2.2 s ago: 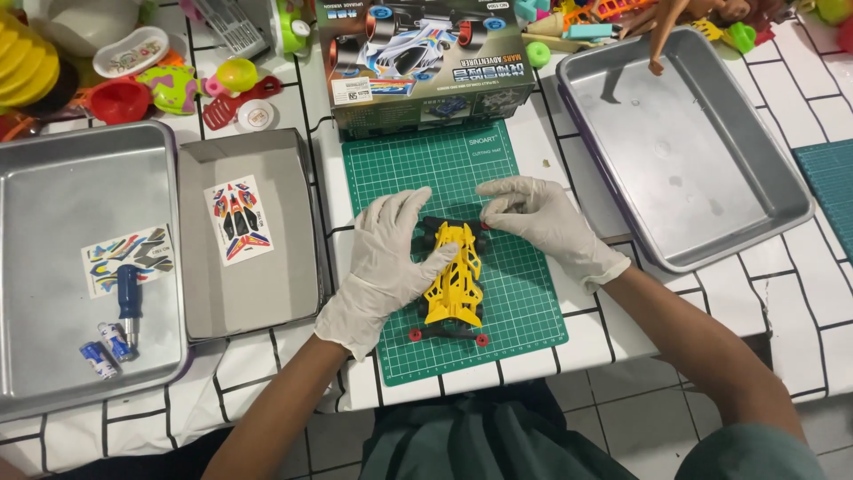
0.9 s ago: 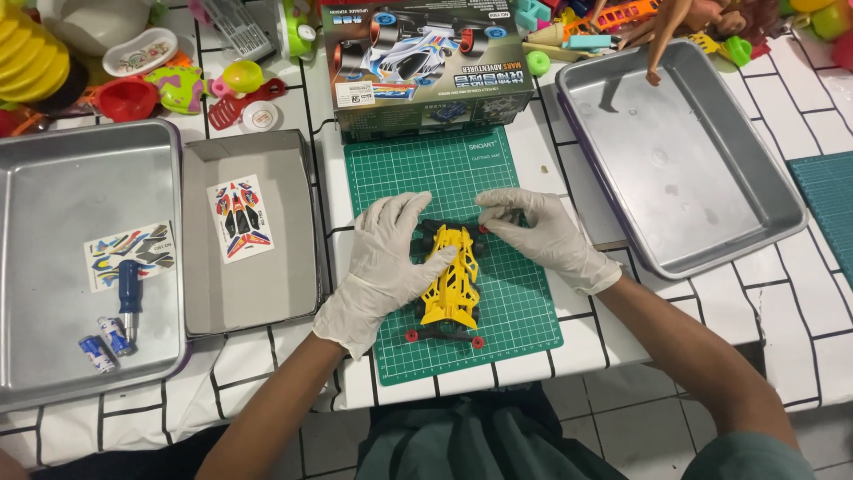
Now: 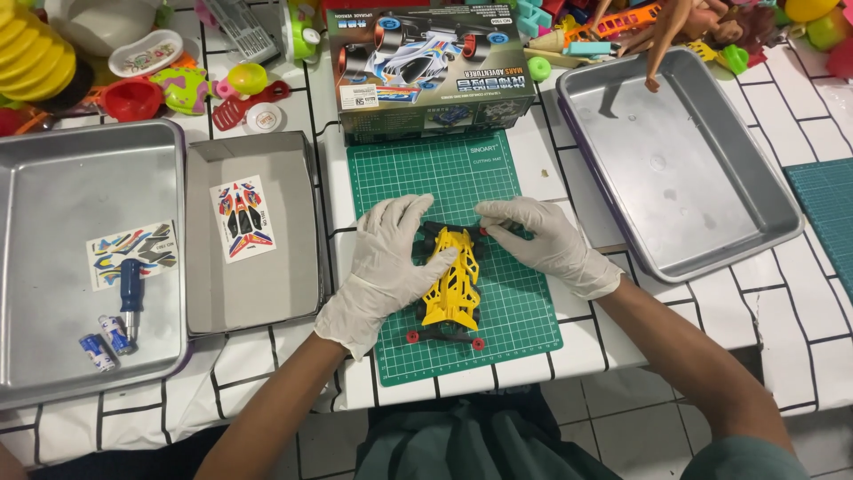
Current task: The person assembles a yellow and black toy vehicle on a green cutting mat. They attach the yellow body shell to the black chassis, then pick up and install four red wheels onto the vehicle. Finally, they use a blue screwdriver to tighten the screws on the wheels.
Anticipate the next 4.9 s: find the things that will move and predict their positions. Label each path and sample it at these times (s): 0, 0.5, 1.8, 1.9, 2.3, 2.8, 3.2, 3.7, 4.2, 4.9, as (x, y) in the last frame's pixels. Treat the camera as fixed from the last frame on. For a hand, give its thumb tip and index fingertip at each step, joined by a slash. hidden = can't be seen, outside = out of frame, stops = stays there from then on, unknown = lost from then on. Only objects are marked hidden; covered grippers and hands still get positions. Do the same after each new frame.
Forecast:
right hand: (489, 229)/(473, 204) (491, 230)/(476, 207) (491, 230)/(474, 208) (491, 231)/(474, 210) (487, 233)/(468, 208) (492, 229)/(472, 206) (492, 231)/(474, 212) (500, 229)/(476, 195) (490, 233)/(470, 203) (662, 122)/(659, 106)

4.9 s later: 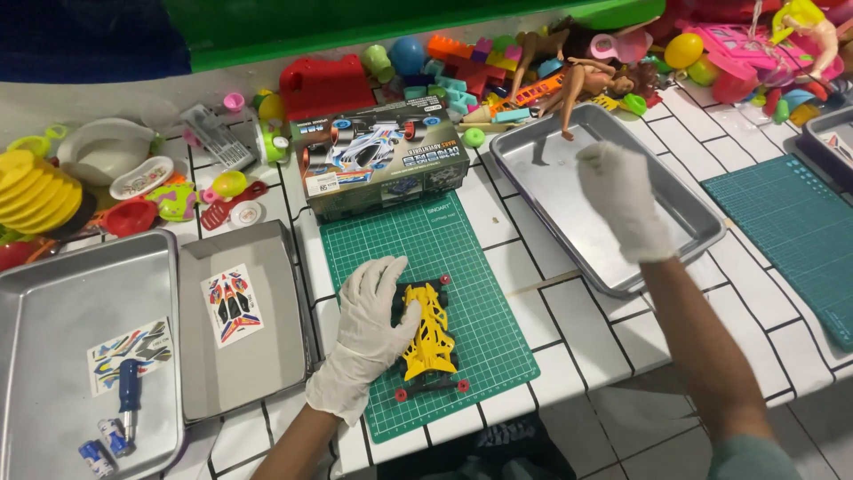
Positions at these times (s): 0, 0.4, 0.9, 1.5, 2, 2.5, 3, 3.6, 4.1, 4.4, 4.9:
yellow and black toy car: (426, 335) (422, 324) (422, 330) (432, 302) stops
left hand: (412, 306)/(405, 261) (399, 303)/(408, 253) (406, 360)/(437, 313) (448, 332)/(427, 285) stops
right hand: (579, 165)/(573, 153) (611, 155)/(612, 149) (628, 157)/(614, 160) (618, 153)/(619, 137) (472, 263)/(468, 242) (468, 271)/(464, 247) (474, 273)/(470, 251) (482, 270)/(480, 252) (481, 272)/(477, 252) (482, 273)/(474, 260) (481, 272)/(472, 257)

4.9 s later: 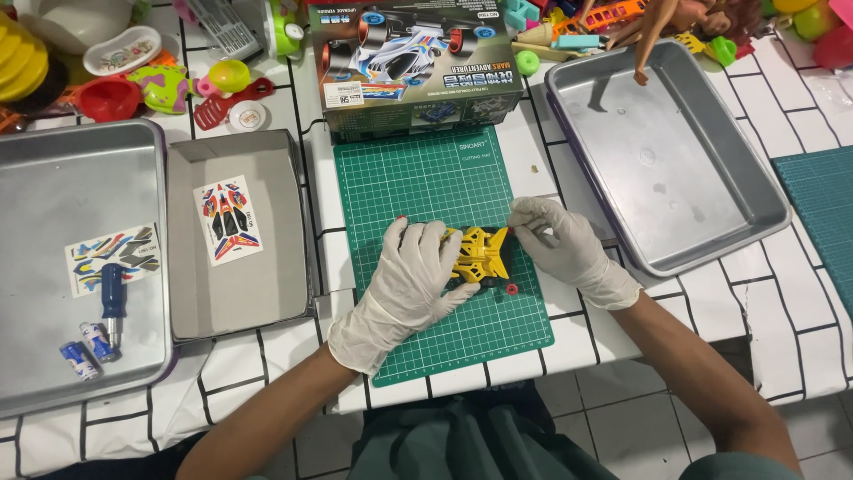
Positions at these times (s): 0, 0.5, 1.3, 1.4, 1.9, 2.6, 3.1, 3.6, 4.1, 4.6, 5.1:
yellow and black toy car: (457, 255) (457, 256) (457, 256) (458, 256) (458, 255) (457, 255) (456, 251) (443, 237) stops
left hand: (474, 288)/(457, 235) (476, 288)/(457, 237) (473, 289)/(457, 236) (473, 288)/(457, 236) (474, 288)/(456, 236) (475, 288)/(456, 235) (473, 285)/(455, 232) (470, 263)/(430, 219) (462, 264)/(432, 215) stops
right hand: (520, 227)/(514, 208) (516, 230)/(510, 210) (512, 232)/(507, 218) (511, 233)/(508, 216) (522, 225)/(509, 207) (516, 234)/(507, 218) (557, 210)/(549, 176) (692, 108)/(688, 105) (616, 145)/(624, 106) (498, 258)/(490, 219) (507, 259)/(494, 223)

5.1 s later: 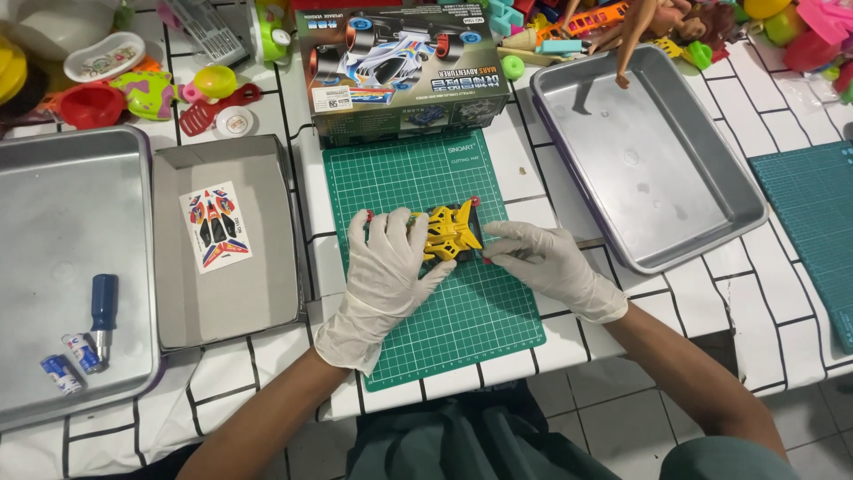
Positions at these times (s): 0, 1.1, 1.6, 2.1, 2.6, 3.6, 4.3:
blue screwdriver: (104, 313) (104, 313) (104, 313) (104, 313) (104, 313) (104, 313) (113, 237)
left hand: (448, 263)/(422, 217) (450, 263)/(422, 216) (450, 264)/(423, 217) (450, 264)/(425, 216) (449, 265)/(425, 217) (345, 238)/(302, 215) (117, 244)/(102, 224)
right hand: (496, 259)/(482, 224) (492, 264)/(481, 224) (497, 257)/(477, 229) (494, 257)/(476, 234) (494, 257)/(477, 240) (510, 207)/(512, 183) (533, 198)/(534, 181)

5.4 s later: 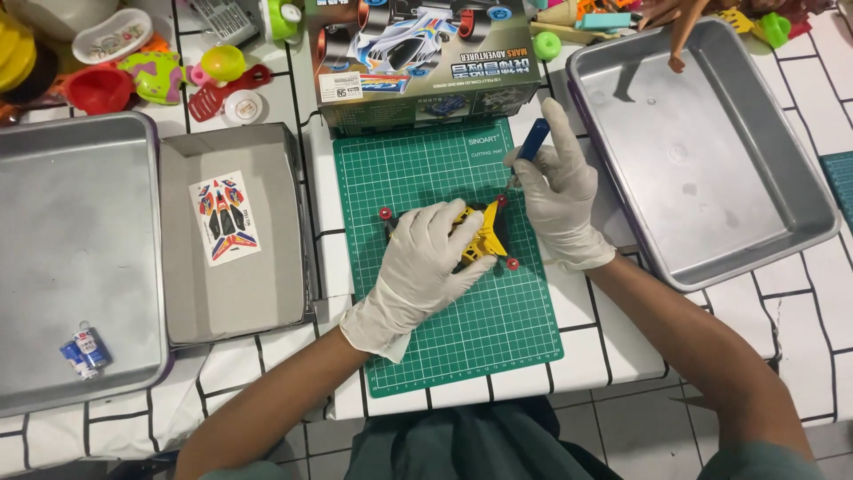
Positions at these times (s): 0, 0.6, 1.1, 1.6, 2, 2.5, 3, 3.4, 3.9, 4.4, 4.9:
blue screwdriver: (528, 149) (518, 154) (517, 157) (521, 160) (522, 160) (545, 205) (536, 236) (533, 236) (535, 237) (532, 244) (530, 246)
left hand: (497, 260)/(478, 215) (494, 259)/(476, 216) (497, 260)/(477, 217) (495, 261)/(477, 217) (496, 259)/(478, 216) (478, 261)/(476, 204) (492, 260)/(475, 210) (483, 246)/(465, 217) stops
right hand: (513, 161)/(548, 105) (504, 166)/(532, 110) (503, 169)/(527, 116) (516, 173)/(532, 117) (516, 167)/(529, 122) (534, 208)/(575, 151) (533, 236)/(551, 197) (532, 240)/(546, 206) (530, 240)/(543, 209) (529, 246)/(537, 217) (519, 245)/(530, 223)

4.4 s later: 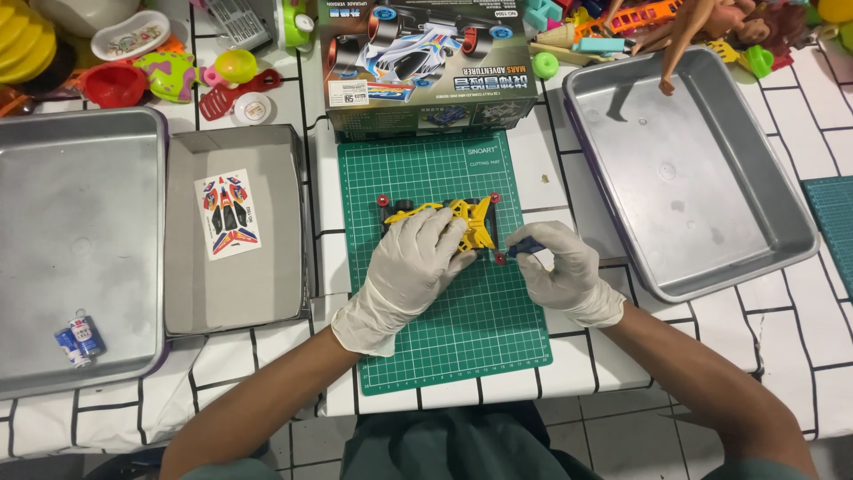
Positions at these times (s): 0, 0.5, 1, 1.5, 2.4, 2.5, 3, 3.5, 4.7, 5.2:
yellow and black toy car: (440, 228) (439, 229) (439, 229) (446, 230) (473, 232) (474, 231) (473, 235) stops
blue screwdriver: (524, 248) (522, 249) (522, 254) (543, 218) (416, 179) (417, 179) (416, 180) (411, 188) stops
left hand: (479, 251)/(460, 221) (480, 252)/(460, 221) (478, 249)/(462, 220) (486, 258)/(469, 225) (484, 284)/(483, 253) (484, 283)/(484, 253) (484, 282)/(483, 253) (484, 284)/(478, 254) stops
right hand: (522, 250)/(530, 224) (511, 249)/(522, 227) (505, 252)/(516, 234) (526, 220)/(547, 187) (421, 180)/(408, 139) (421, 180)/(406, 142) (422, 182)/(407, 145) (416, 187)/(393, 154) (414, 186)/(405, 159) (406, 196)/(390, 160)

